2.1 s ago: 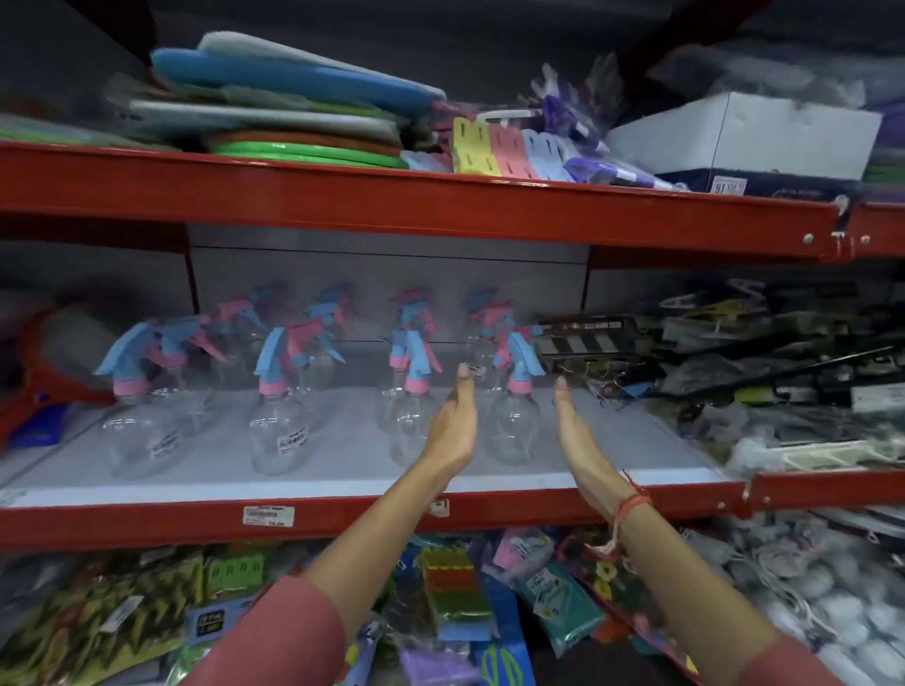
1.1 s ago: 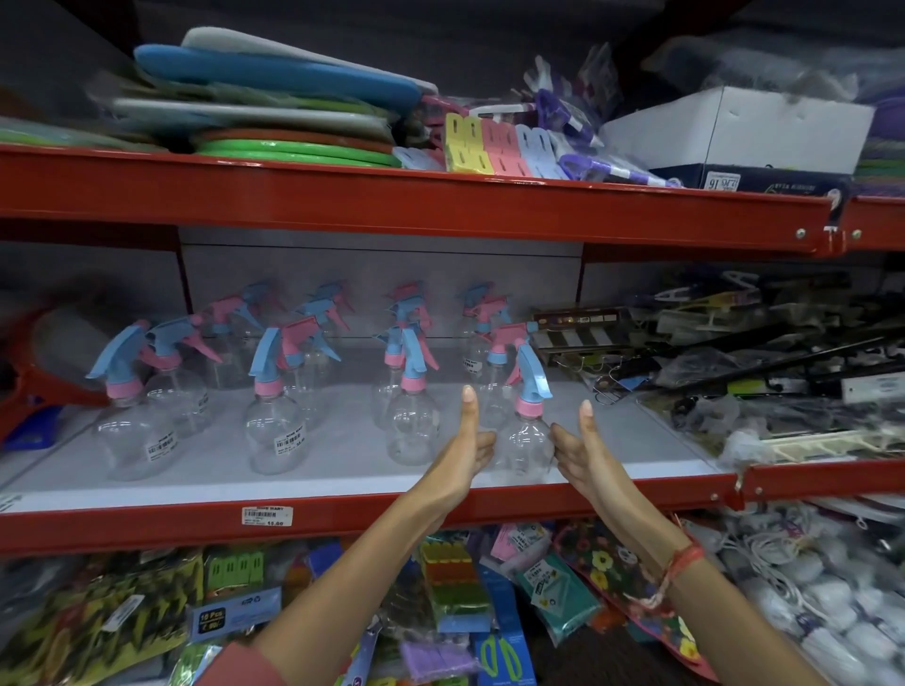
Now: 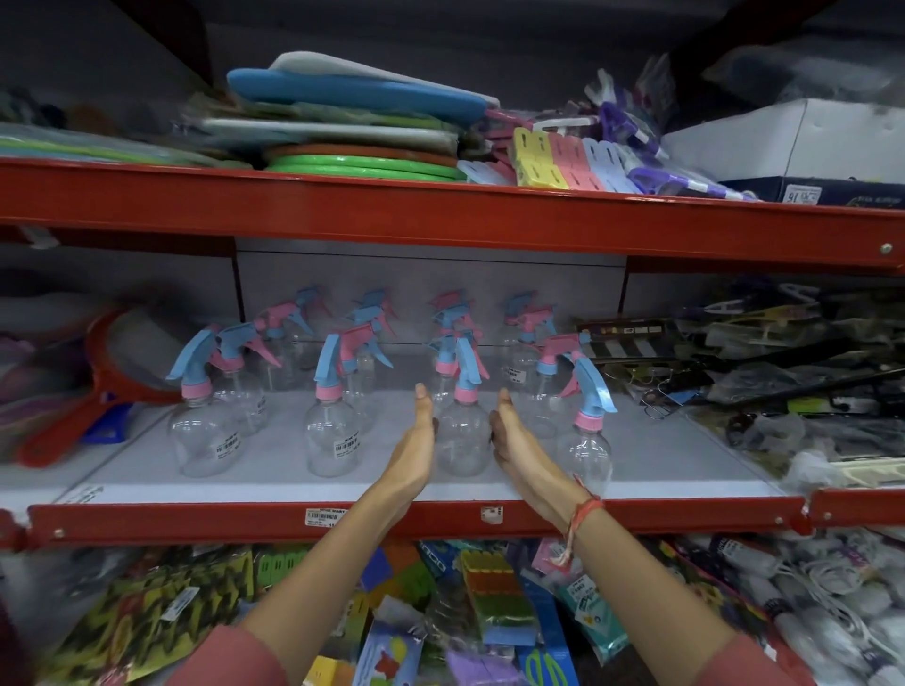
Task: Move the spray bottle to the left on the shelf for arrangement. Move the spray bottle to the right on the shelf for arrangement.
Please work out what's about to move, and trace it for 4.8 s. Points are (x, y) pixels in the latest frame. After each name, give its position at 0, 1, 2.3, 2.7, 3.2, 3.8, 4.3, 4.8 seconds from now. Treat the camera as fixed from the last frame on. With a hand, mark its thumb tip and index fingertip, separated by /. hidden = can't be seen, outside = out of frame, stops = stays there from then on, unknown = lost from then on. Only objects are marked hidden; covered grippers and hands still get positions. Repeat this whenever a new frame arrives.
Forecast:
clear spray bottle with blue and pink trigger: (464, 416) (470, 440) stops
clear spray bottle with blue and pink trigger: (331, 414) (331, 414) (315, 432) stops
clear spray bottle with blue and pink trigger: (201, 412) (201, 412) (201, 412) (201, 412) (201, 412) (171, 429) (146, 441) (156, 441)
left hand: (426, 380)/(437, 410) (384, 419)/(428, 440) (225, 407)/(288, 431) (188, 424)/(267, 440) (81, 388)/(122, 395) (31, 402)/(165, 443) (31, 409)/(104, 447) (56, 409)/(141, 438)
right hand: (498, 388)/(494, 399) (513, 435)/(482, 431) (347, 418)/(353, 434) (340, 428)/(346, 421) (200, 397)/(231, 399) (190, 403)/(229, 426) (203, 396)/(241, 418) (204, 391)/(218, 415)

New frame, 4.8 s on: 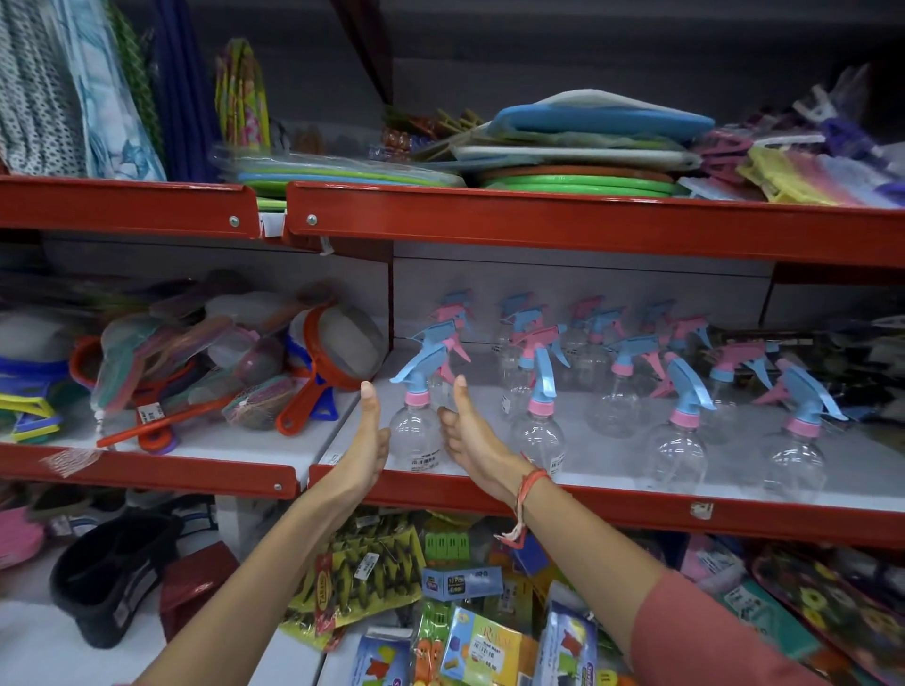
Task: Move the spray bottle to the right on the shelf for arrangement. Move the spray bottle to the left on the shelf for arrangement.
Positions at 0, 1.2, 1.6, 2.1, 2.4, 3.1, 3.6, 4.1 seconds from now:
left hand: (370, 386)/(391, 416) (498, 419)/(512, 433) (525, 409)/(525, 426) (519, 392)/(513, 411) (527, 403)/(517, 412) (676, 449)/(678, 456) (691, 415)/(652, 428) (656, 405)/(622, 418)
right hand: (459, 379)/(442, 401) (623, 401)/(589, 422) (580, 390)/(539, 416) (599, 408)/(563, 426) (603, 413)/(568, 426) (750, 418)/(708, 422) (736, 407)/(677, 427) (757, 425)/(688, 442)

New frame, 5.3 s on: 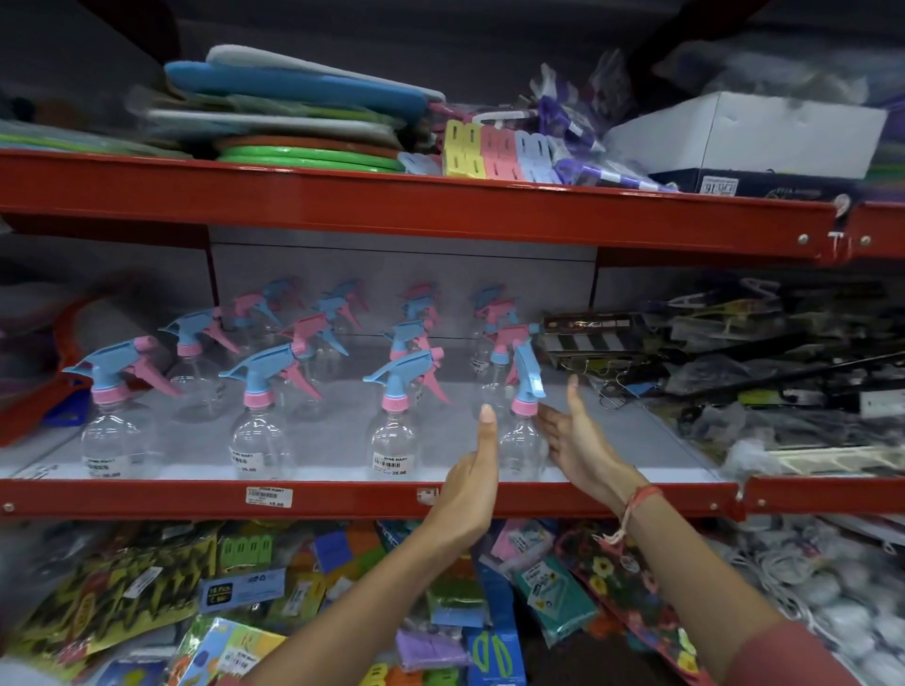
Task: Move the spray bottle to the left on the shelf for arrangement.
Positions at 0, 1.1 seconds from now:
left hand: (491, 411)/(499, 433) (486, 391)/(498, 406)
right hand: (572, 380)/(526, 404) (601, 410)/(554, 433)

